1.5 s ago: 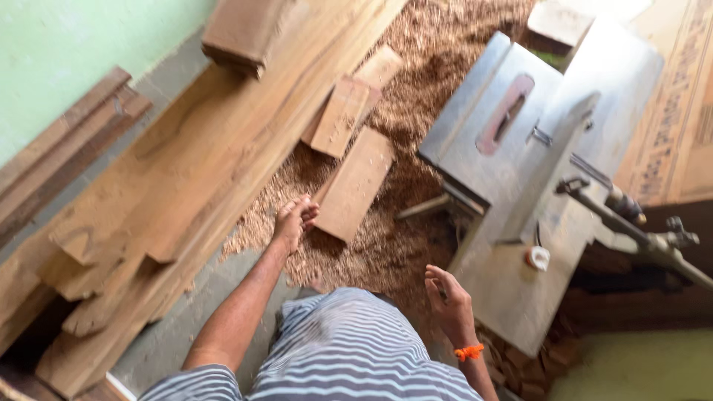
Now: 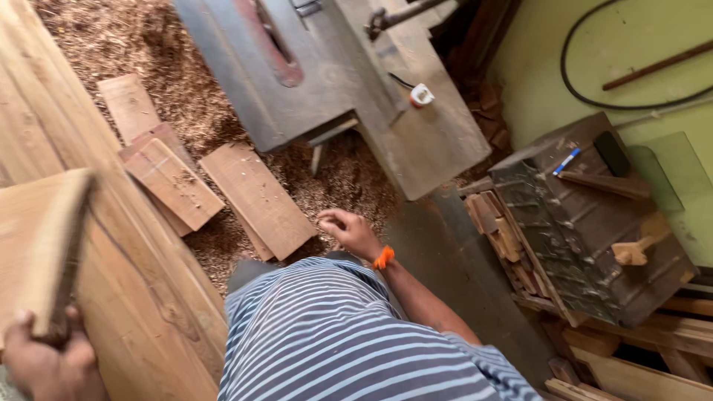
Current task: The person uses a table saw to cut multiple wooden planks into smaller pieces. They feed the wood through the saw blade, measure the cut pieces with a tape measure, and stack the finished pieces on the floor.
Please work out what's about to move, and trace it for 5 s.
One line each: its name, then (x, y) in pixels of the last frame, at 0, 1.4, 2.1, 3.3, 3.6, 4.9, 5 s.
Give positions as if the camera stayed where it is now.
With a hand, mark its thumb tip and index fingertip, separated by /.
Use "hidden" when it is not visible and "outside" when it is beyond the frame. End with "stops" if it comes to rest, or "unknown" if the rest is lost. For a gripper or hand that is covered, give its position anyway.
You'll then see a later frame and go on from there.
wide wooden plank with a dark crack: (39, 254) (354, 121) (345, 103) (345, 121) (341, 129) (342, 101) (339, 97)
left hand: (11, 315)/(15, 310) (327, 141)/(318, 131) (331, 140)/(312, 127) (331, 130)/(308, 103) (335, 146)/(371, 130) (316, 129)/(311, 122) (315, 126)/(313, 118)
right hand: (324, 225)/(320, 215) (390, 207)/(393, 191) (384, 180)/(374, 144) (378, 228)/(370, 222) (385, 189)/(398, 159) (385, 167)/(373, 134) (383, 165)/(370, 132)

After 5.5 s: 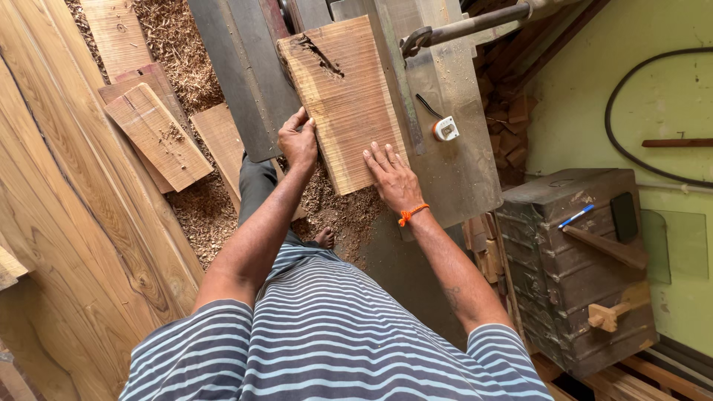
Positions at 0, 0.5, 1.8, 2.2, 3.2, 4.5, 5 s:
wide wooden plank with a dark crack: (342, 104) (340, 96) (328, 64) (325, 50) (319, 23) outside outside
left hand: (311, 121)/(304, 109) (309, 111)/(310, 109) (299, 78)/(297, 70) (297, 76)/(293, 66) (297, 68)/(294, 60) (284, 24)/(279, 14) (280, 10)/outside
right hand: (378, 181)/(366, 151) (379, 168)/(363, 144) (372, 135)/(354, 111) (369, 124)/(351, 98) (364, 92)/(341, 64) (345, 55)/(330, 21) (342, 45)/(325, 7)

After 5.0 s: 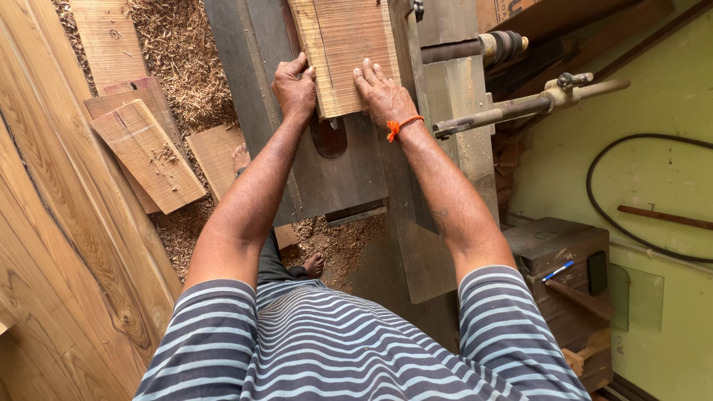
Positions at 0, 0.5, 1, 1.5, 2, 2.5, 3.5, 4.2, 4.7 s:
wide wooden plank with a dark crack: (350, 45) (347, 18) outside outside outside (297, 254) outside outside outside
narrow wood strip with a rough edge: hidden hidden outside outside (174, 84) (198, 341) outside outside hidden
left hand: (311, 68)/(306, 57) (306, 40)/(298, 28) outside (243, 2)/outside (165, 109)/(162, 77) (190, 354)/(179, 334) outside outside outside
right hand: (369, 106)/(357, 70) (366, 81)/(353, 42) (364, 6)/outside outside outside (341, 256)/(328, 207) (79, 386)/(16, 392) (293, 305)/(280, 287) (130, 331)/(139, 315)

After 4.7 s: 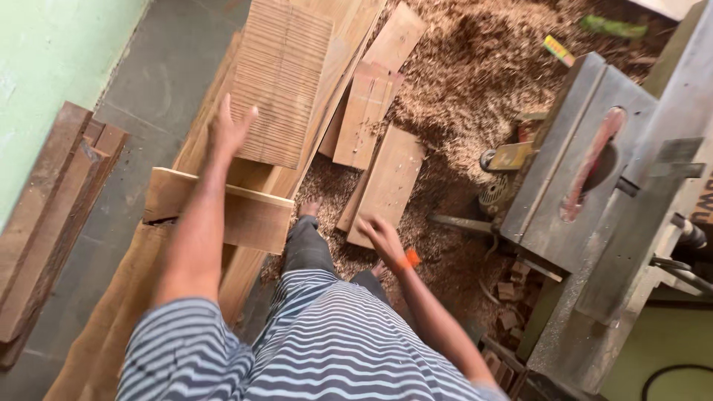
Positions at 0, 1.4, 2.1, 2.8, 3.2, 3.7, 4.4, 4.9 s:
wide light-brown plank with saw marks: (281, 80) (578, 328) (582, 276) (585, 259) (587, 248) (591, 239) (594, 223) (602, 215)
left hand: (257, 108)/(225, 90) (593, 291)/(609, 286) (535, 265)/(535, 257) (548, 240)/(548, 238) (552, 232)/(552, 230) (556, 222)/(557, 220) (561, 206)/(562, 204) (567, 197)/(567, 196)
right hand: (363, 226)/(361, 219) (515, 359)/(510, 350) (527, 341)/(557, 324) (544, 313)/(564, 290) (549, 302)/(562, 281) (556, 292)/(563, 270) (564, 276)/(569, 254) (570, 270)/(578, 247)

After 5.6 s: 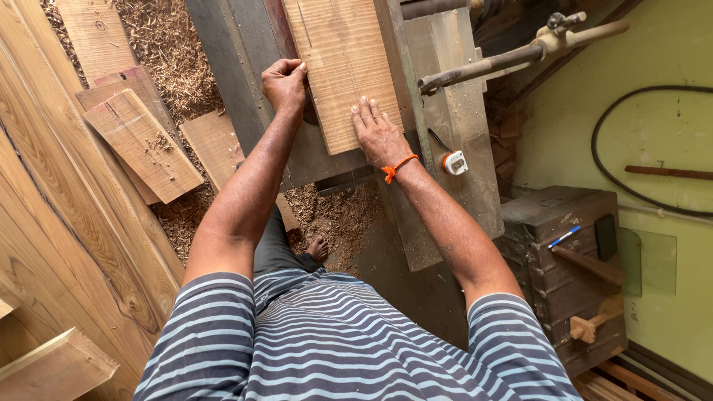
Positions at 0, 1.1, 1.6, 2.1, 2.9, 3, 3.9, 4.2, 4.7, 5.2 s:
wide light-brown plank with saw marks: (343, 61) (336, 25) (334, 15) outside outside outside (231, 210) (100, 361) (2, 400) (34, 389)
narrow pale wood strip: hidden hidden hidden hidden outside outside (177, 346) outside outside outside
left hand: (302, 65)/(302, 63) (285, 13)/(286, 11) outside outside outside outside (155, 342)/(160, 312) outside outside outside
right hand: (370, 134)/(356, 106) (356, 94)/(345, 58) (350, 71)/(335, 34) (348, 49)/(331, 7) outside outside (286, 274)/(259, 233) outside/(138, 352) outside/(20, 400) (254, 345)/(243, 325)

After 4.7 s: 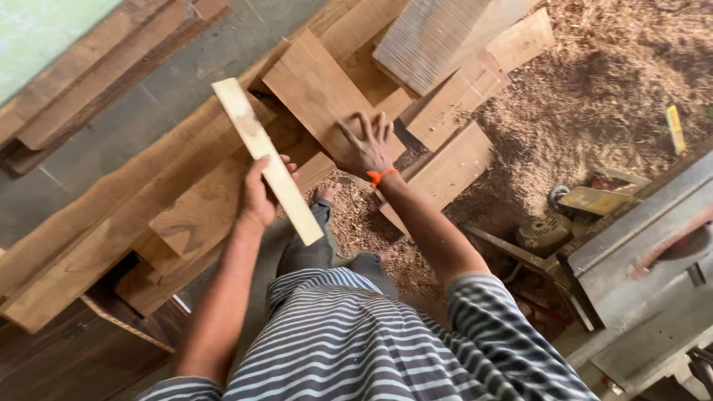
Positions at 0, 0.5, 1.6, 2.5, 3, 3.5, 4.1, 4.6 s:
wide light-brown plank with saw marks: (325, 100) (337, 123) stops
narrow pale wood strip: (267, 162) outside hidden hidden hidden hidden hidden hidden
narrower plank with a greyish face: (432, 39) (432, 39) (537, 272) (600, 324) (627, 315) (641, 306) (663, 295) (683, 281)
left hand: (263, 153)/(278, 150) outside (473, 277)/(534, 237) (565, 314)/(573, 309) (586, 305)/(590, 302) (597, 305)/(606, 295) (544, 294)/(542, 282) (513, 230)/(511, 218)
right hand: (337, 165)/(340, 119) (412, 281)/(424, 264) (575, 345)/(541, 305) (538, 365)/(550, 363) (562, 353)/(599, 343) (579, 342)/(609, 328) (593, 327)/(629, 315) (612, 314)/(650, 300)

